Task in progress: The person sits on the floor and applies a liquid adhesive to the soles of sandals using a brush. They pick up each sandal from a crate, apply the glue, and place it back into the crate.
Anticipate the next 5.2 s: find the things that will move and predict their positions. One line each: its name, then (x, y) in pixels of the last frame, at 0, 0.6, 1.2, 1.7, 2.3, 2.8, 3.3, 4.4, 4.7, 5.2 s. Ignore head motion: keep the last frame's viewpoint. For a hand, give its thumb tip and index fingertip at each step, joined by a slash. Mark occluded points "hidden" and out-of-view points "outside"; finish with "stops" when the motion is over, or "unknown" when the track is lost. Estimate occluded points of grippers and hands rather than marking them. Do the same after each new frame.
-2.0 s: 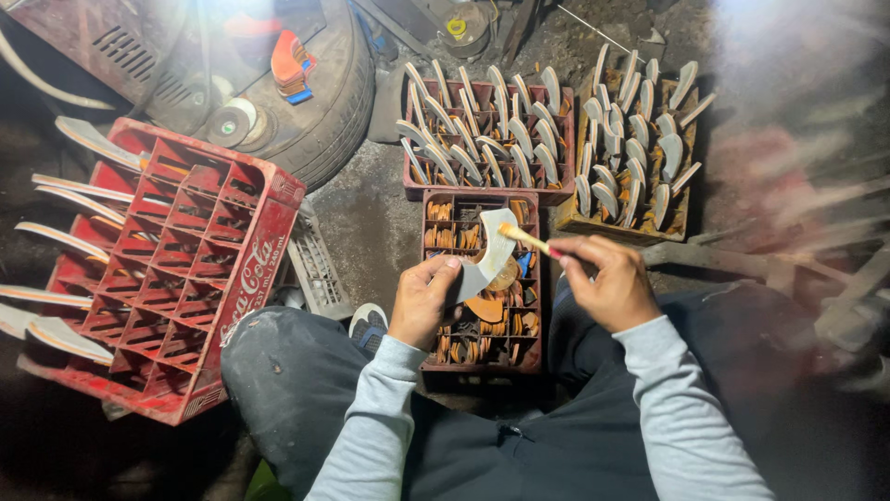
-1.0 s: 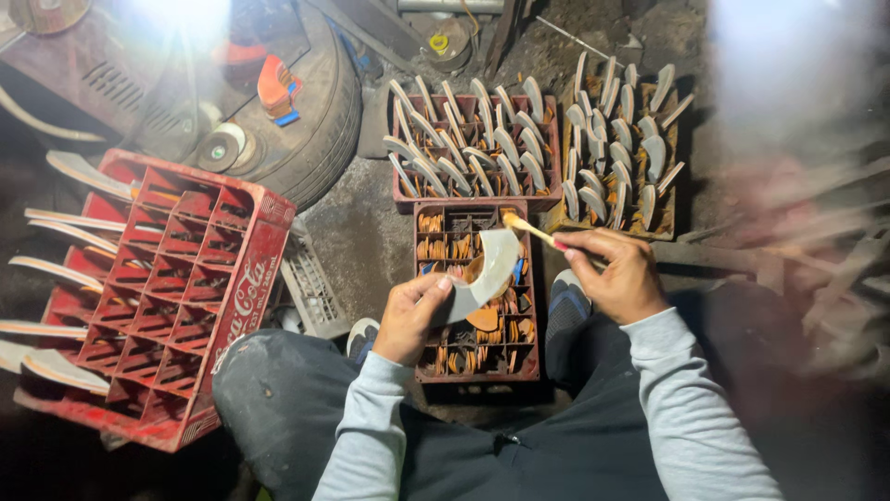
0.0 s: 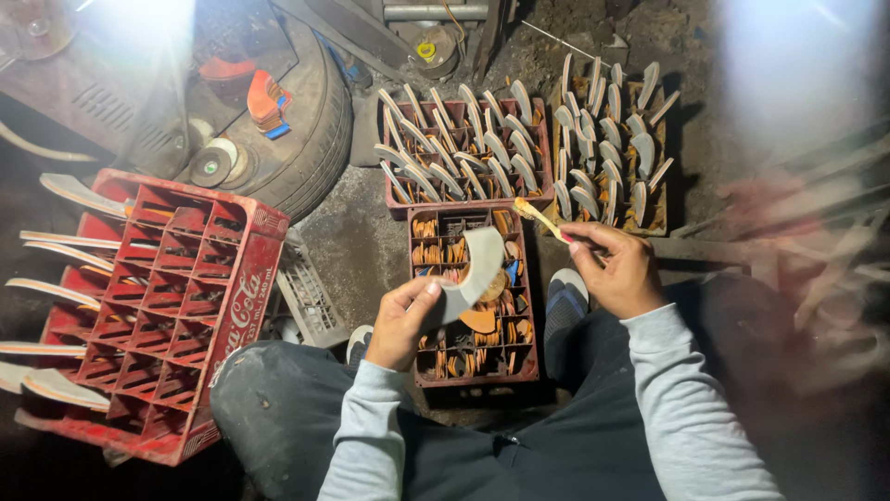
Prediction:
grey curved sole piece: (476, 278) (475, 269) (448, 248) (441, 250) (209, 291) outside (62, 360) (101, 338) stops
red-handled glue brush: (548, 224) (540, 222) (540, 235) (482, 252) (481, 246) (500, 253) (488, 264) (545, 209) (543, 221) (525, 274)
left hand: (435, 287)/(452, 287) (438, 283)/(458, 279) (435, 288)/(446, 265) (451, 285)/(441, 265) (257, 329)/(246, 325) (55, 427)/(46, 432) (106, 369)/(84, 368) (238, 288)/(233, 287) (458, 307)/(458, 300) (486, 320)/(487, 311)
right hand: (568, 245)/(559, 227) (562, 242)/(551, 226) (518, 269)/(511, 254) (465, 289)/(465, 288) (474, 290)/(469, 268) (497, 287)/(492, 269) (489, 297)/(486, 278) (555, 243)/(563, 227) (568, 242)/(566, 231) (548, 287)/(542, 270)

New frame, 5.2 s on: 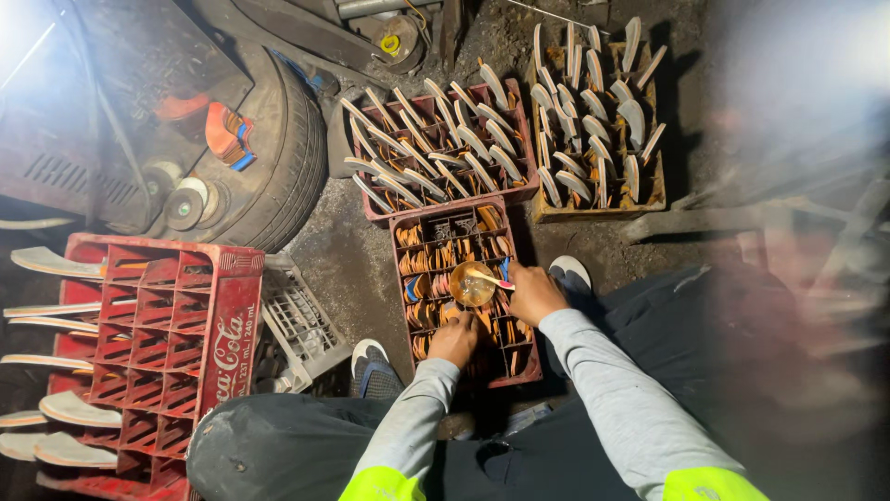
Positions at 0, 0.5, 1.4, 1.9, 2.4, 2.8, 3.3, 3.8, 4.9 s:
red-handled glue brush: (494, 281) (494, 282) (483, 291) (494, 237) (471, 249) (445, 303) (456, 272) (456, 278) (452, 294)
orange curved sole piece: (481, 319) (485, 320) (491, 323) (467, 306) (407, 308) (413, 294) (420, 306) stops
left hand: (471, 329)/(472, 319) (473, 329)/(471, 326) (473, 331)/(473, 326) (477, 329)/(463, 312) (393, 315)/(417, 290) (396, 314)/(411, 288) (395, 314)/(418, 294) (401, 318)/(424, 300) (403, 316)/(422, 300)
right hand: (519, 291)/(511, 275) (508, 302)/(512, 284) (497, 303)/(497, 291) (534, 261)/(516, 254) (504, 272)/(492, 266) (488, 304)/(468, 295) (497, 294)/(477, 284) stops

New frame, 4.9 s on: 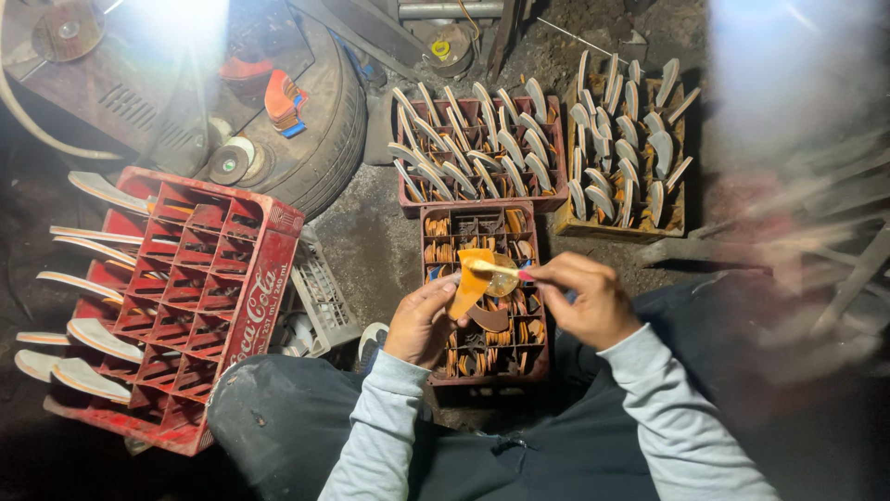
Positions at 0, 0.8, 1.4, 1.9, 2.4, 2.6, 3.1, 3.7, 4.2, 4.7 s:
red-handled glue brush: (505, 271) (511, 261) (516, 251) (531, 243) (584, 196) (578, 198) (516, 269) (510, 276) (514, 244) (494, 274)
orange curved sole piece: (471, 281) (464, 280) (459, 278) (487, 304) (475, 322) (476, 297) (397, 266) (412, 280) (455, 271) (468, 272)
left hand: (448, 287)/(467, 275) (441, 285)/(460, 275) (470, 298)/(466, 259) (457, 288)/(479, 293) (429, 340)/(469, 333) (438, 307)/(471, 283) (390, 275)/(394, 267) (426, 283)/(426, 275) (430, 275)/(451, 263) (445, 281)/(467, 260)
right hand: (550, 276)/(536, 264) (554, 275)/(538, 264) (503, 293)/(504, 310) (528, 276)/(524, 284) (587, 238)/(579, 240) (588, 239)/(581, 234) (541, 282)/(533, 268) (520, 291)/(519, 274) (541, 267)/(532, 255) (532, 279)/(521, 267)

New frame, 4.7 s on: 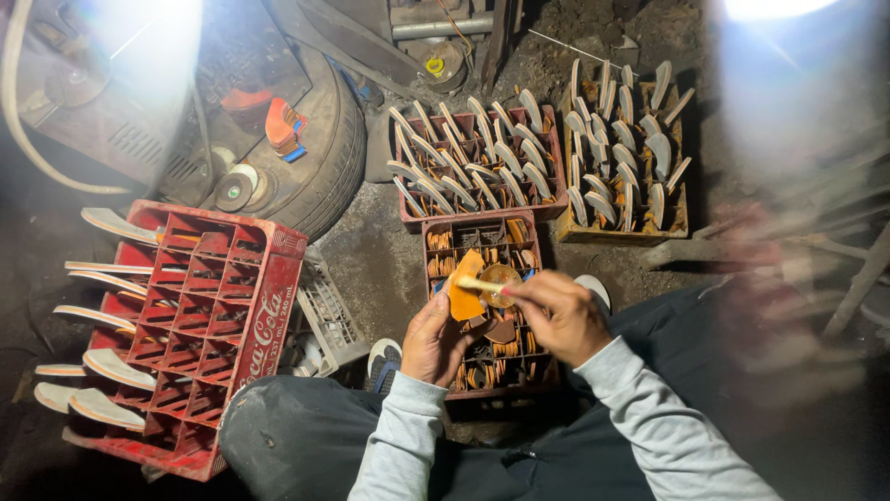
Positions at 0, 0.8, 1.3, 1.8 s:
red-handled glue brush: (489, 287) (510, 263) (507, 268) (503, 257)
right hand: (527, 291)/(516, 279) (532, 281)/(523, 269) (541, 279)/(532, 267) (531, 276)/(522, 264)

